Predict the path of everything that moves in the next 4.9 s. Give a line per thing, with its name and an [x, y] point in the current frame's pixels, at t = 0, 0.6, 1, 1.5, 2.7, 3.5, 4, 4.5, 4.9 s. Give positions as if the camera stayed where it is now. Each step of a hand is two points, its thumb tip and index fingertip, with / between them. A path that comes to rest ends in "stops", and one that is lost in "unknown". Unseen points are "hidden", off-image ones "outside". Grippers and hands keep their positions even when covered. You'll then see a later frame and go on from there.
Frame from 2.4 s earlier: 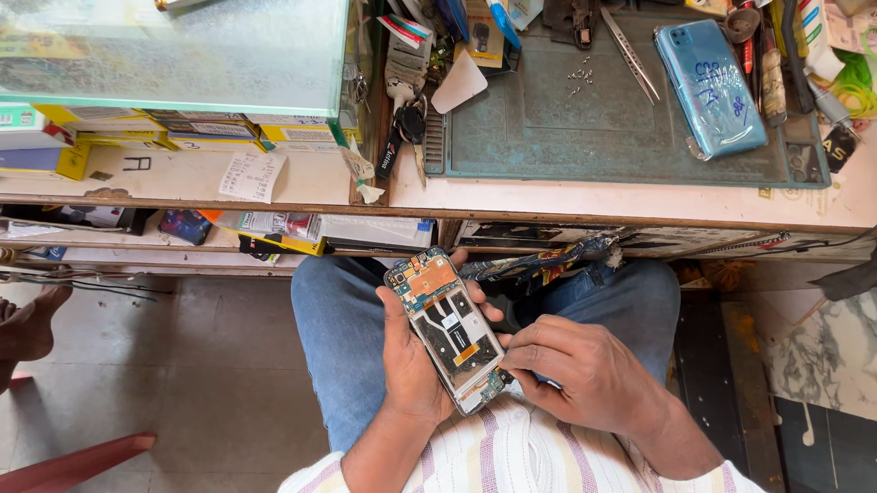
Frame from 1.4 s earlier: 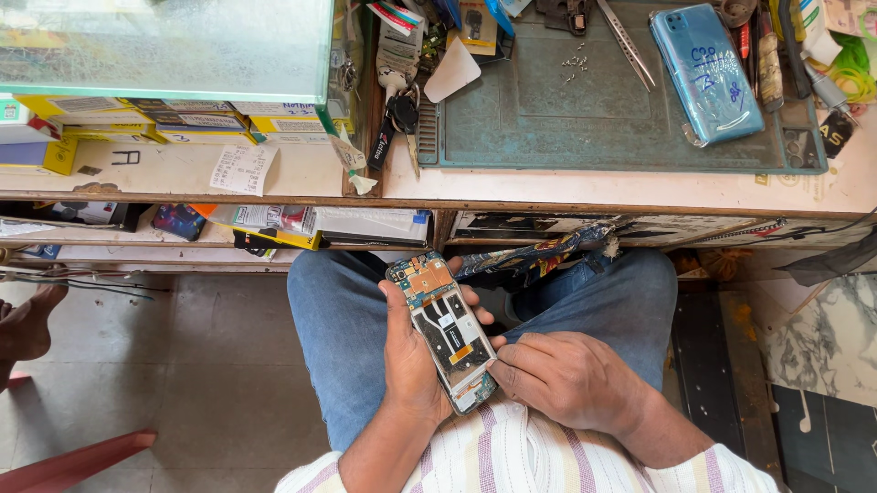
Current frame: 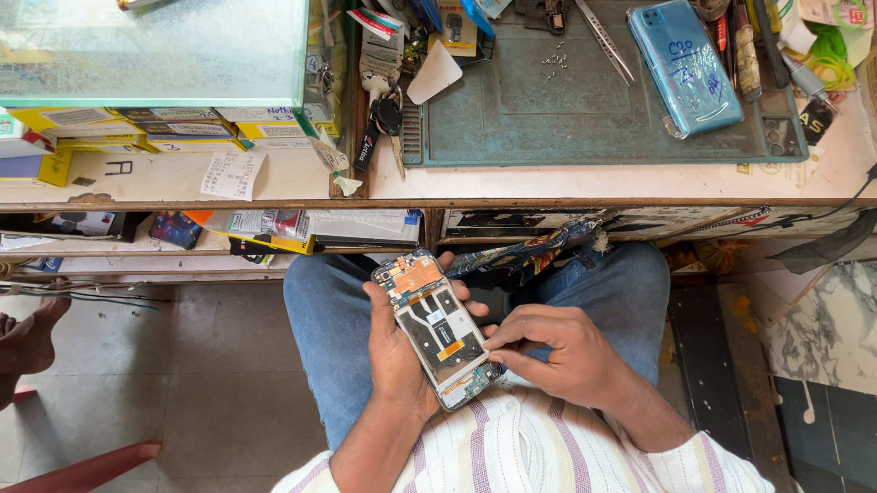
opened phone chassis with circuit board: [438, 329] [432, 328] [449, 327] [464, 308] [498, 320] [486, 346] [490, 349] [488, 343] [492, 303]
yellow-backed phone display panel: hidden hidden hidden hidden hidden hidden hidden [498, 333] [503, 305]
left hand: [362, 284]/[445, 256] [352, 290]/[439, 253] [382, 287]/[463, 257] [479, 306]/[422, 251] [530, 333]/[486, 249] [503, 323]/[525, 300] [504, 320]/[525, 303] [511, 334]/[516, 292] [521, 297]/[494, 236]
right hand: [496, 358]/[490, 346] [503, 344]/[494, 342] [496, 341]/[476, 334] [497, 345]/[488, 329] [520, 360]/[488, 293] [532, 293]/[528, 282] [538, 301]/[538, 294] [537, 300]/[538, 274] [529, 331]/[515, 302]

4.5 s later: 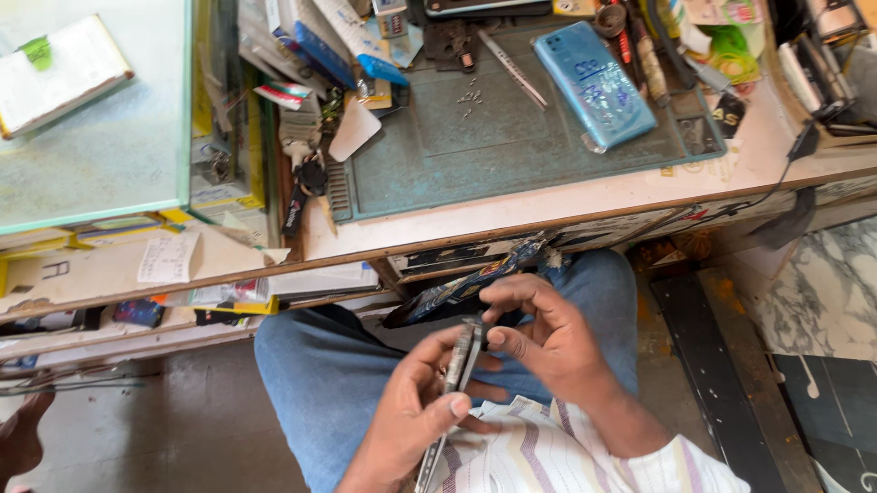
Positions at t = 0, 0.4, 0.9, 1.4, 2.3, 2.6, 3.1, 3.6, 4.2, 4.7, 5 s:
opened phone chassis with circuit board: [447, 404] [440, 355] [464, 338] [463, 331] [386, 298] [392, 325] [422, 336] [464, 262] [448, 266] [447, 269] [453, 237]
yellow-backed phone display panel: [458, 389] [456, 354] [484, 338] [495, 340] [522, 318] [587, 229] [695, 55] [674, 45] [635, 29] [652, 15] [652, 15]
left hand: [465, 391]/[474, 332] [469, 342]/[434, 274] [496, 322]/[450, 262] [499, 311]/[452, 249] [405, 261]/[367, 209] [411, 287]/[379, 239] [455, 308]/[414, 256] [507, 279]/[456, 181] [486, 288]/[440, 183] [486, 294]/[442, 185] [485, 265]/[456, 163]
right hand: [496, 339]/[493, 308] [487, 382]/[473, 346] [485, 376]/[470, 312] [505, 367]/[479, 298] [547, 340]/[501, 292] [623, 234]/[559, 236] [690, 96]/[642, 95] [674, 75]/[660, 68] [639, 49]/[645, 32] [675, 49]/[681, 33] [713, 67]/[712, 52]

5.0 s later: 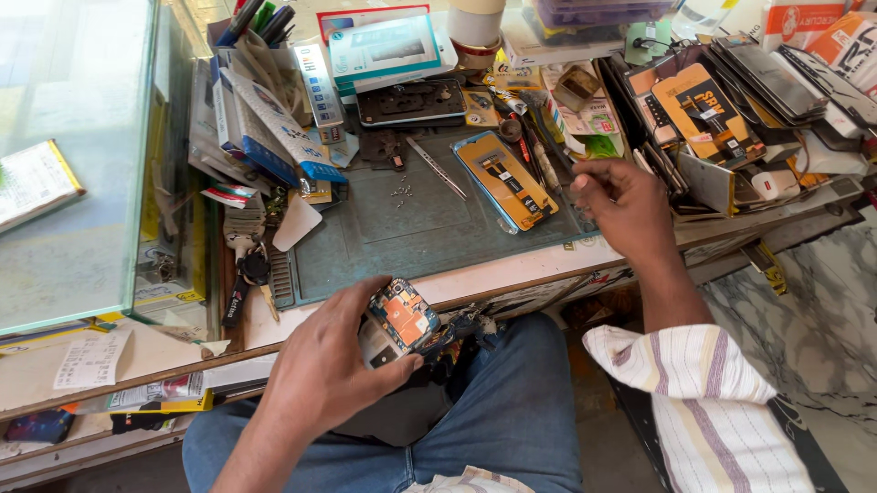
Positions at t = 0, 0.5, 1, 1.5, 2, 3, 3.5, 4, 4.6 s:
opened phone chassis with circuit board: [382, 338] [385, 268] [390, 258] [414, 281] [424, 378] [447, 371] [461, 355] [460, 359] [449, 395]
left hand: [411, 361]/[382, 273] [410, 294]/[401, 220] [414, 290]/[409, 212] [444, 316]/[432, 256] [448, 398]/[425, 337] [394, 387]/[391, 343] [405, 410]/[409, 376] [404, 407]/[407, 377] [362, 390]/[417, 372]
right hand: [578, 182]/[576, 171] [569, 237]/[569, 227] [557, 256]/[561, 246] [561, 274]/[562, 266] [462, 379]/[448, 357] [500, 348]/[484, 334] [518, 340]/[501, 332] [518, 343]/[499, 334] [506, 361]/[484, 348]

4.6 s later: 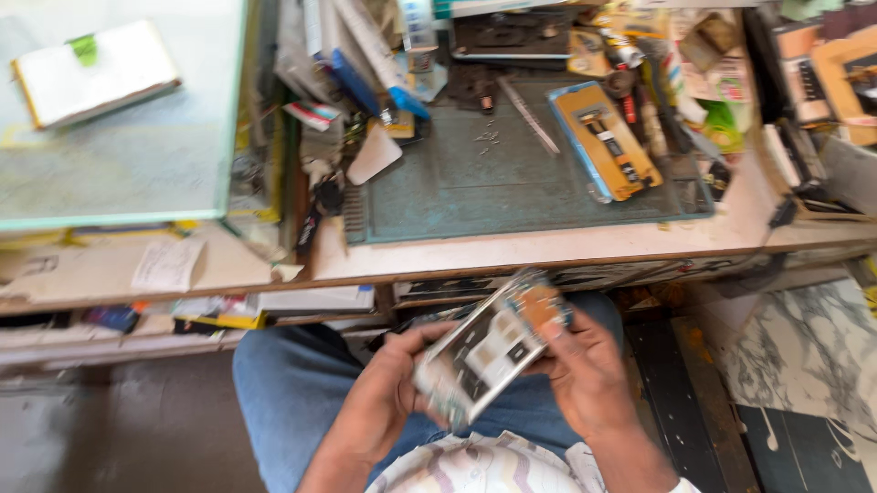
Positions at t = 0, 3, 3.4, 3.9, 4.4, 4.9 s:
opened phone chassis with circuit board: [491, 351] [469, 342] [450, 367] [455, 359] [445, 353] [449, 347]
left hand: [412, 332]/[461, 324] [430, 312]/[486, 334] [413, 342]/[473, 352] [417, 334]/[466, 352] [404, 339]/[446, 352] [409, 333]/[443, 351]
right hand: [550, 328]/[529, 313] [519, 333]/[517, 295] [488, 342]/[484, 305] [494, 329]/[491, 297] [482, 320]/[479, 290] [486, 310]/[484, 283]

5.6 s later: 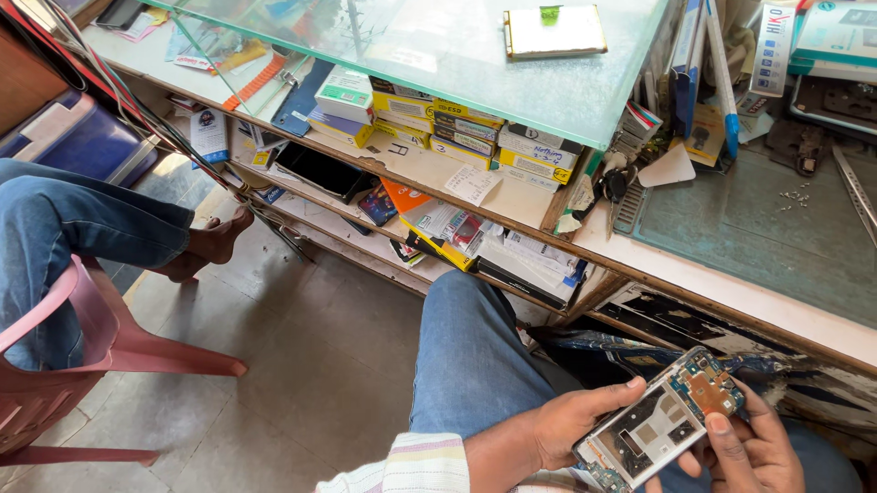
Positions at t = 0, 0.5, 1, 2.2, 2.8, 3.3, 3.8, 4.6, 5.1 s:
opened phone chassis with circuit board: [658, 425] [639, 434] [629, 418] [632, 426] [599, 376] [551, 375] [535, 369] [516, 363] [498, 361]
black plastic bin: hidden hidden hidden hidden [624, 388] [613, 391] [580, 376] [598, 354] [591, 346]
left hand: [628, 384]/[673, 420] [618, 386]/[674, 422] [591, 378]/[647, 399] [602, 385]/[658, 416] [574, 331]/[634, 361] [521, 337]/[578, 359] [512, 331]/[562, 348] [498, 332]/[546, 343] [477, 332]/[526, 338]
right hand: [718, 417]/[722, 383] [707, 426]/[713, 388] [707, 414]/[701, 377] [707, 420]/[702, 385] [669, 431]/[660, 411] [642, 363]/[653, 350] [595, 344]/[638, 325] [592, 369]/[650, 342] [588, 357]/[647, 334]

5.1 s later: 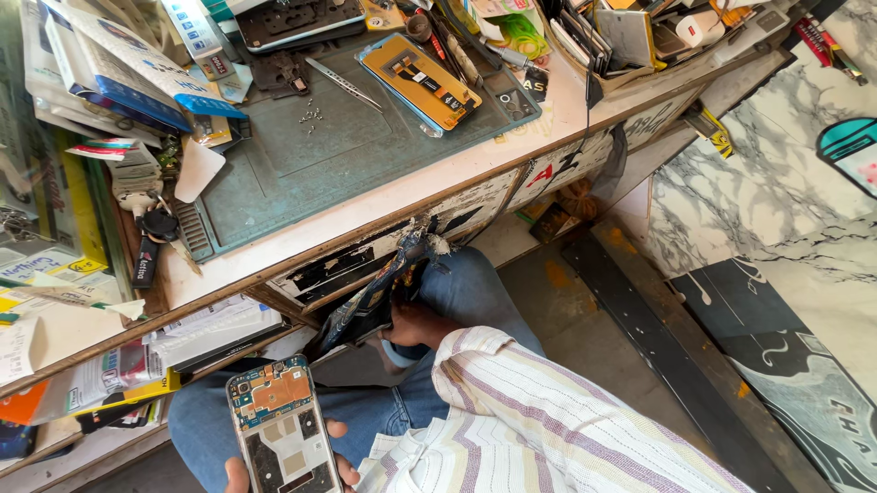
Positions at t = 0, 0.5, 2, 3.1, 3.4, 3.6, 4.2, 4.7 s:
opened phone chassis with circuit board: [285, 441] [283, 465] [265, 475] [281, 458] [287, 445] [296, 440] [298, 430] [287, 458]
black plastic bin: [363, 323] [359, 325] [364, 339] [349, 349] [356, 344] [359, 348] [365, 347] [357, 361]
left hand: [235, 450]/[294, 392] [223, 476]/[291, 417] outside/[271, 435] [229, 474]/[290, 416] [237, 459]/[299, 407] [246, 451]/[305, 400] [250, 442]/[304, 393] [234, 470]/[289, 416]
right hand: [366, 336]/[386, 275] [363, 331]/[376, 305] [351, 321]/[368, 290] [341, 346]/[343, 333] [354, 343]/[355, 326] [361, 345]/[362, 325] [370, 354]/[364, 330] [353, 366]/[345, 343]

